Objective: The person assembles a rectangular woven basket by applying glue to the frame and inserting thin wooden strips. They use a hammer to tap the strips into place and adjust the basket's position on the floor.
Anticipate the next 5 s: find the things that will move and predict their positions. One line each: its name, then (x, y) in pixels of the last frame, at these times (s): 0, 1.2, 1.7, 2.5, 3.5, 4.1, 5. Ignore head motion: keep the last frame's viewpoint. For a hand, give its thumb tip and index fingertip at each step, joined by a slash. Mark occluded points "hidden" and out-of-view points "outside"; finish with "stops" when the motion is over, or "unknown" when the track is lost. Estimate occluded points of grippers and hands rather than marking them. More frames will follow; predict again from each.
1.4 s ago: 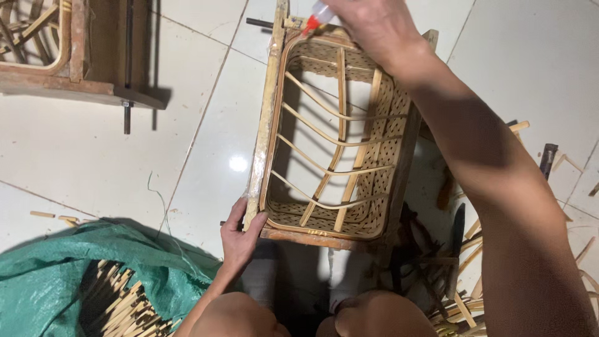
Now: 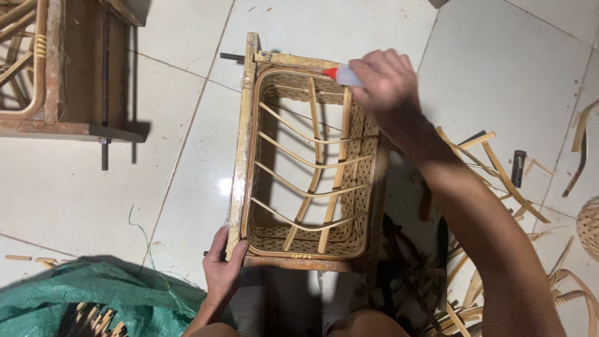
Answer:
rectangular woven basket in wooden frame: (312, 161) (299, 138) (334, 179) (326, 193) (333, 176) (321, 191) (339, 117)
glue bottle with red nozzle: (346, 75) (503, 161) (438, 128) (278, 193) (459, 109) (427, 119) (427, 119)
left hand: (242, 244)/(230, 226) (243, 79)/(212, 82) (253, 238)/(236, 233) (241, 237)/(230, 218) (191, 158)/(207, 160) (203, 133)/(224, 141) (109, 74)/(151, 22)
right hand: (353, 74)/(355, 65) (434, 163)/(440, 158) (395, 121)/(410, 99) (291, 161)/(293, 147) (446, 109)/(458, 100) (428, 122)/(434, 119) (440, 219)/(441, 211)

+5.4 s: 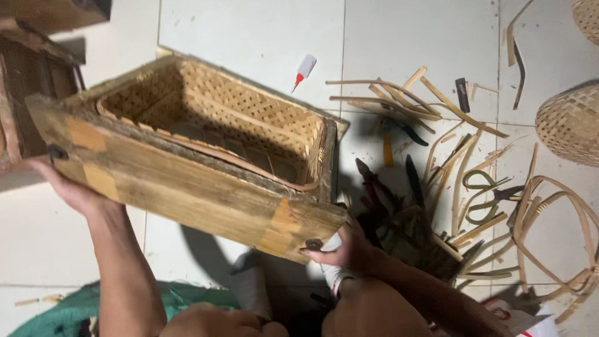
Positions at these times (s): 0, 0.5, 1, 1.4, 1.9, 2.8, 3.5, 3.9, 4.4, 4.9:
rectangular woven basket in wooden frame: (201, 150) (236, 159) (222, 150) (219, 150) (223, 143) (185, 177) (184, 188) (182, 189) (182, 190) (178, 193)
glue bottle with red nozzle: (304, 70) (304, 70) (304, 70) (306, 77) (282, 16) (226, 148) (232, 140) (226, 145) (224, 148) (222, 141)
left hand: (33, 170)/(54, 142) (129, 178)/(149, 163) (199, 186)/(149, 194) (172, 178)/(132, 153) (212, 181)/(160, 172) (124, 192)/(106, 134) (145, 191)/(125, 159) (149, 187)/(130, 171) (154, 190)/(135, 174) (149, 191)/(135, 177)
right hand: (311, 257)/(313, 222) (297, 262)/(287, 248) (340, 143)/(337, 129) (314, 76)/(308, 72) (304, 17)/(283, 7) (251, 139)/(238, 133) (253, 129)/(238, 126) (250, 139)/(238, 133) (243, 129)/(236, 133) (242, 126)/(233, 128)

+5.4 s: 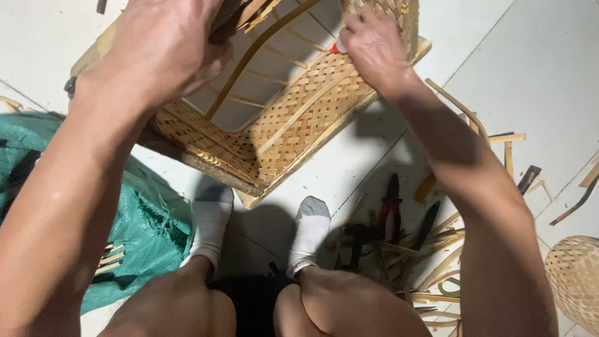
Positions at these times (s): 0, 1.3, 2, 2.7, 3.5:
rectangular woven basket in wooden frame: (260, 80) (261, 77) (311, 78) (306, 65) (307, 69)
glue bottle with red nozzle: (341, 44) (269, 107) (287, 47) (259, 20) (241, 76)
left hand: (222, 50)/(215, 10) (217, 39)/(211, 0) (226, 86)/(214, 19) (216, 84)/(196, 11) (215, 84)/(196, 8)
right hand: (359, 42)/(351, 33) (290, 102)/(275, 91) (283, 71)/(300, 68) (265, 34)/(271, 26) (266, 94)/(259, 74)

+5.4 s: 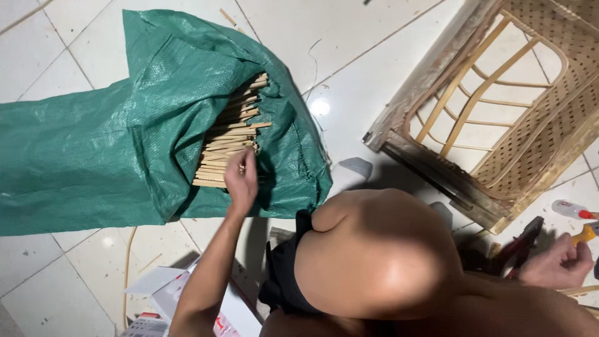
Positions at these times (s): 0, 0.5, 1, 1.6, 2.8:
rectangular woven basket in wooden frame: (496, 103) (496, 103) (496, 103) (496, 103) (461, 138)
thin wooden strip: hidden hidden (269, 141) (329, 159) (308, 158)
hammer: (427, 287) (427, 287) (427, 287) (427, 287) (495, 313)
left hand: (251, 154)/(250, 150) (214, 140)/(210, 128) (327, 141)/(328, 132) (360, 180)/(371, 166) (425, 228)/(457, 212)
right hand: (563, 225)/(591, 224) (576, 238)/(597, 232) (493, 231)/(486, 205) (534, 330)/(537, 325) (488, 289)/(485, 261)

